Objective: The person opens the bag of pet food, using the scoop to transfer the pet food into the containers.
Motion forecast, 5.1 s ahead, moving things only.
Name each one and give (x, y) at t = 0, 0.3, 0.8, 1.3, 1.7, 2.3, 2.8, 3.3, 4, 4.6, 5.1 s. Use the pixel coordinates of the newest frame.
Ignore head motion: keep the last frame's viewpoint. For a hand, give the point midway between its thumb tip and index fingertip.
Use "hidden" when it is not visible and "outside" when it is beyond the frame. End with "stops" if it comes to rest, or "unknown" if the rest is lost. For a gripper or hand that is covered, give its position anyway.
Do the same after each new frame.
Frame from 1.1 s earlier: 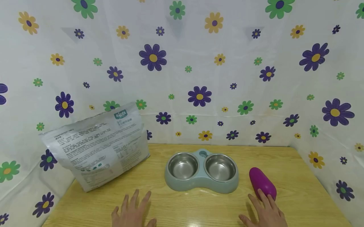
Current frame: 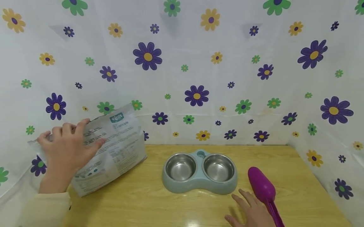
teal and white pet food bag: (98, 151) (98, 155) (103, 163) (106, 163) (114, 171) (120, 180) (119, 183) (111, 181) stops
left hand: (96, 130) (104, 138) (109, 149) (113, 151) (117, 176) (127, 199) (138, 205) (130, 196) (135, 199) stops
right hand: (219, 199) (210, 198) (188, 191) (189, 193) (176, 197) (156, 190) (158, 178) (150, 174) (144, 187) (138, 195) (138, 194)

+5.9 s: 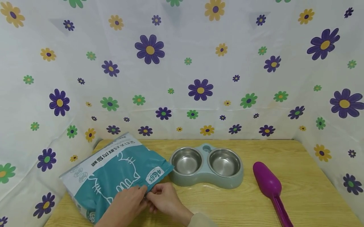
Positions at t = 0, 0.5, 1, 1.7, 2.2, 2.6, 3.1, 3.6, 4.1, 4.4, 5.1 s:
left hand: (143, 195) (142, 194) (143, 193) (137, 195) (134, 192) (121, 179) (133, 188) (122, 178) (112, 173) (120, 177) (122, 179)
right hand: (144, 192) (143, 192) (143, 191) (151, 187) (152, 187) (155, 190) (161, 194) (162, 194) (160, 195) (160, 197) (238, 190)

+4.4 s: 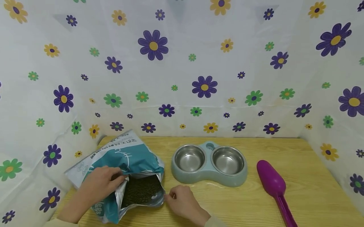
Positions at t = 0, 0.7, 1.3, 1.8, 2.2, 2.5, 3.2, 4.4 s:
magenta plastic scoop: (276, 187) (276, 187) (276, 187) (283, 185) (289, 184) (291, 181) (257, 176) (174, 206)
right hand: (164, 194) (241, 188) (269, 203) unknown

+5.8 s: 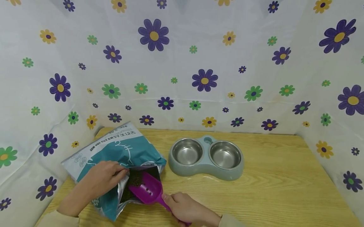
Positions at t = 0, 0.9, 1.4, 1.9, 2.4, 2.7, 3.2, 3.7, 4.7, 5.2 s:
magenta plastic scoop: (153, 193) (157, 195) (159, 195) (180, 184) (206, 161) (207, 157) (203, 154) (199, 152) (205, 150) (210, 153)
right hand: (162, 199) (165, 202) (169, 204) (189, 197) (208, 173) (211, 169) (209, 163) (204, 157) (205, 159) (213, 163)

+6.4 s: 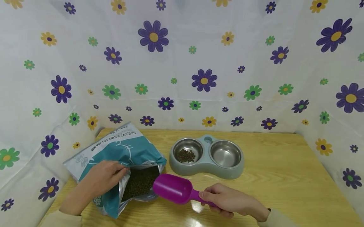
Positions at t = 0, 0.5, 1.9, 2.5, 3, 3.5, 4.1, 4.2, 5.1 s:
magenta plastic scoop: (182, 192) (175, 195) (156, 191) (164, 198) (167, 197) (186, 184) (209, 160) (209, 158) (201, 152)
right hand: (195, 195) (184, 197) (165, 197) (176, 205) (180, 205) (199, 194) (215, 172) (214, 170) (208, 157)

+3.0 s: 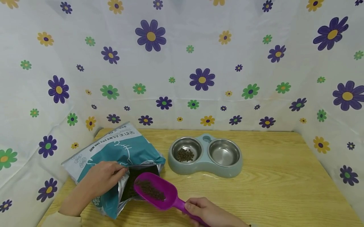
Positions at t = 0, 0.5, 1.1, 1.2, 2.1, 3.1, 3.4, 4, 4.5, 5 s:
magenta plastic scoop: (166, 196) (185, 183) (208, 159) (207, 157) (199, 151) (202, 146) (204, 148) (208, 150) (210, 155) (195, 178)
right hand: (179, 204) (198, 193) (213, 171) (213, 169) (206, 156) (203, 154) (204, 155) (213, 159) (214, 166) (207, 185)

